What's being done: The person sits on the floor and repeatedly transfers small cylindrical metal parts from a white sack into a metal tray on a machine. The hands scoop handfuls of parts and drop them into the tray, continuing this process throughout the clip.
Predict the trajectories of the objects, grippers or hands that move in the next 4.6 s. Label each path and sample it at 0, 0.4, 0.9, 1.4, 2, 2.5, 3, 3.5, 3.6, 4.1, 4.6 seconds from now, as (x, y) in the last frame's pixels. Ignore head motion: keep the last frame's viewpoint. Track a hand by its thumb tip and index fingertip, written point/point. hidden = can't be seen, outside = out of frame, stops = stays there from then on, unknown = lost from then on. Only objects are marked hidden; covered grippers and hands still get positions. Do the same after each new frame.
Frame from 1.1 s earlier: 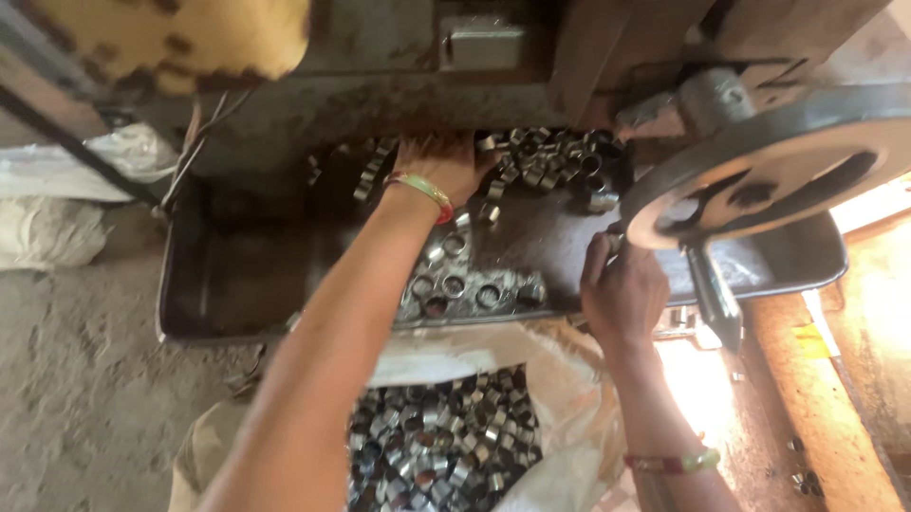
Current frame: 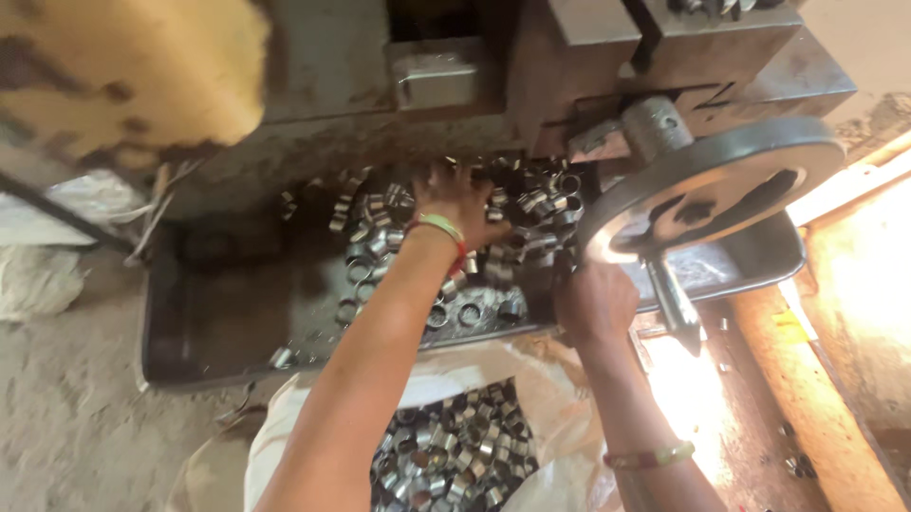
handful of shiny metal rings: hidden (460, 212) (439, 207) (479, 300) (501, 407) hidden hidden hidden hidden hidden hidden
handful of shiny metal rings: (572, 263) (585, 243) (600, 245) (553, 274) (527, 364) (511, 401) (514, 402) (520, 409) (521, 410) hidden hidden
handful of shiny metal rings: hidden hidden hidden (394, 265) (394, 265) (413, 239) (449, 294) (469, 373) (466, 377) (456, 383) (450, 397)
handful of shiny metal rings: hidden hidden hidden hidden (546, 271) (546, 271) (546, 271) (546, 271) (546, 271) (546, 271) (541, 244)
left hand: (503, 224)/(485, 183) (480, 222)/(494, 213) (423, 196)/(429, 174) (459, 294)/(483, 263) (527, 422)/(500, 345) (451, 259)/(428, 228) (458, 295)/(460, 272) (477, 376)/(483, 355) (475, 379)/(480, 358) (448, 370)/(463, 361) (435, 376)/(449, 372)
right hand: (559, 256)/(577, 257) (578, 239)/(595, 225) (600, 236)/(606, 222) (568, 261)/(563, 247) (546, 355)/(512, 361) (522, 380)/(497, 384) (536, 373)/(496, 384) (547, 373)/(509, 374) (543, 374)/(508, 371) (549, 328)/(540, 312) (510, 265)/(540, 229)

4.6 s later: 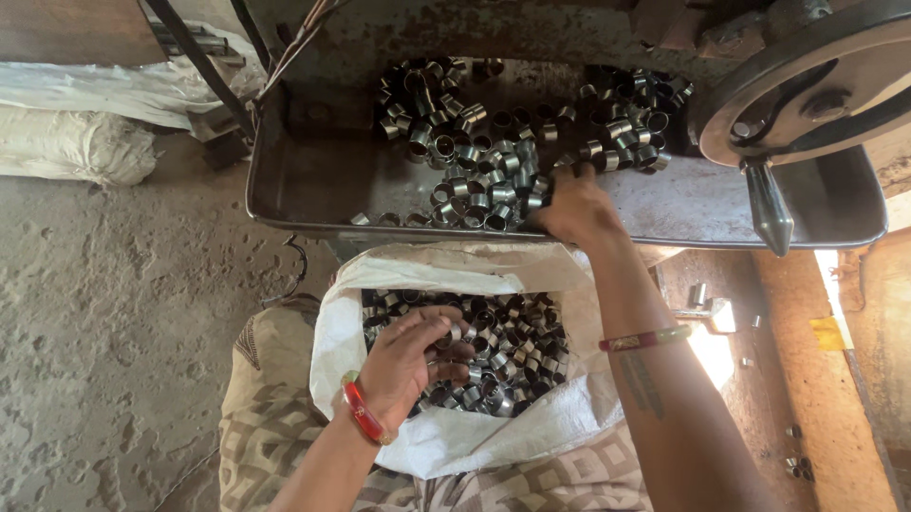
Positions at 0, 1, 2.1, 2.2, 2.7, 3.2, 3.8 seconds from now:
handful of shiny metal rings: (455, 338) (495, 377) hidden hidden hidden hidden hidden
handful of shiny metal rings: (555, 196) (531, 327) hidden hidden hidden hidden hidden
handful of shiny metal rings: hidden (448, 203) (448, 203) (439, 189) (435, 183) (433, 180) (483, 333)
handful of shiny metal rings: hidden (533, 202) (533, 202) (534, 198) (548, 190) (587, 257) (567, 359)
left hand: (440, 321)/(454, 317) (484, 339)/(510, 337) (465, 228)/(415, 185) (476, 233)/(444, 186) (443, 201)/(443, 176) (409, 140)/(428, 139) (478, 357)/(498, 290)
right hand: (522, 217)/(555, 182) (542, 315)/(536, 308) (506, 217)/(551, 166) (499, 220)/(535, 179) (520, 199)/(558, 175) (618, 250)/(586, 251) (597, 337)/(565, 339)

